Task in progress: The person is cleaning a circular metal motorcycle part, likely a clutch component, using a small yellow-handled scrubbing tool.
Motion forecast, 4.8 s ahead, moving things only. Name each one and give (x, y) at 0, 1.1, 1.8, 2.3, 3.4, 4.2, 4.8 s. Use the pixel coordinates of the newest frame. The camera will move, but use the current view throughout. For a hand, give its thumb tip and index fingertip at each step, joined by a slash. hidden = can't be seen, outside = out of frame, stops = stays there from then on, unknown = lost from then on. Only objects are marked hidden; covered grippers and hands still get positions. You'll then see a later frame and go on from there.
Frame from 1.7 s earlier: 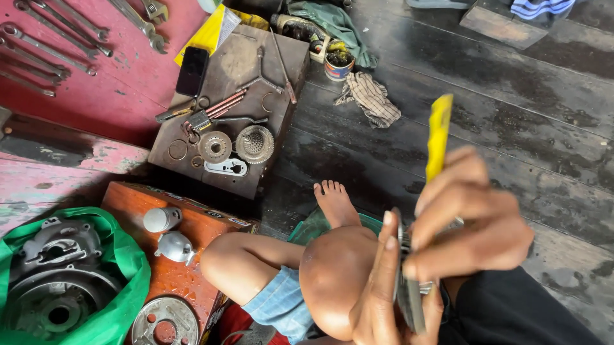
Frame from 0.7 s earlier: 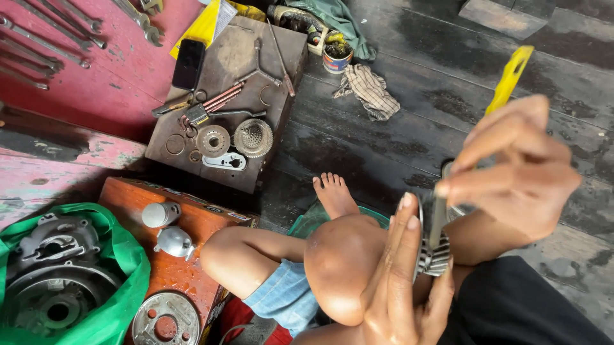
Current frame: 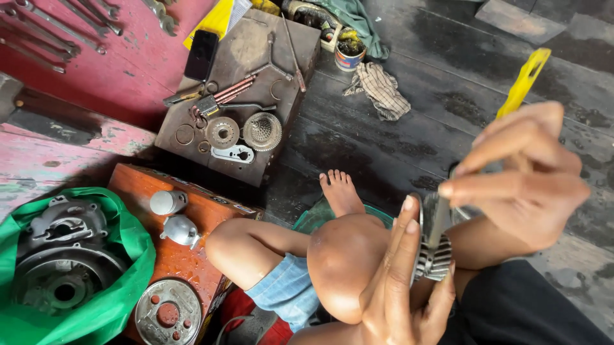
metal gear with round disc: (431, 249) (424, 256) (424, 262) (434, 264) (438, 251) (419, 250) (375, 256)
yellow-handled wire brush: (499, 120) (467, 148) (460, 167) (456, 166) (465, 141) (466, 124) (412, 158)
left hand: (446, 261)/(410, 225) (445, 258)/(407, 233) (445, 259)/(411, 233) (440, 280)/(424, 226) (454, 266)/(424, 222) (435, 260)/(399, 220) (406, 258)/(360, 212)
right hand: (448, 199)/(448, 196) (425, 232)/(439, 234) (434, 260)/(442, 261) (444, 267)/(450, 259) (450, 225)/(456, 216) (430, 204)/(436, 192) (382, 254)/(386, 244)

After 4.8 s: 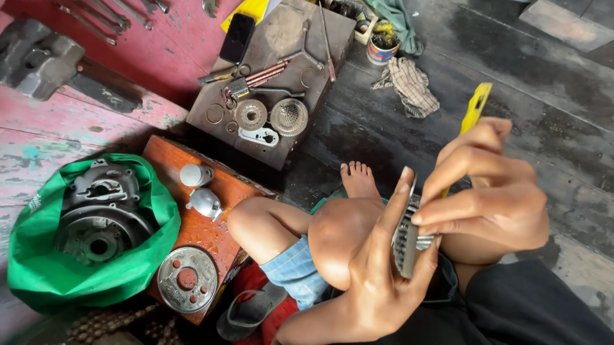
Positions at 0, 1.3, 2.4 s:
metal gear with round disc: (407, 235) (402, 216) (389, 232)
yellow-handled wire brush: (459, 144) (441, 159) (440, 197)
left hand: (437, 242)/(399, 189) (429, 237)/(385, 186) (416, 264)/(367, 210)
right hand: (413, 236)/(418, 225) (412, 214)/(412, 200) (462, 230)/(413, 203)

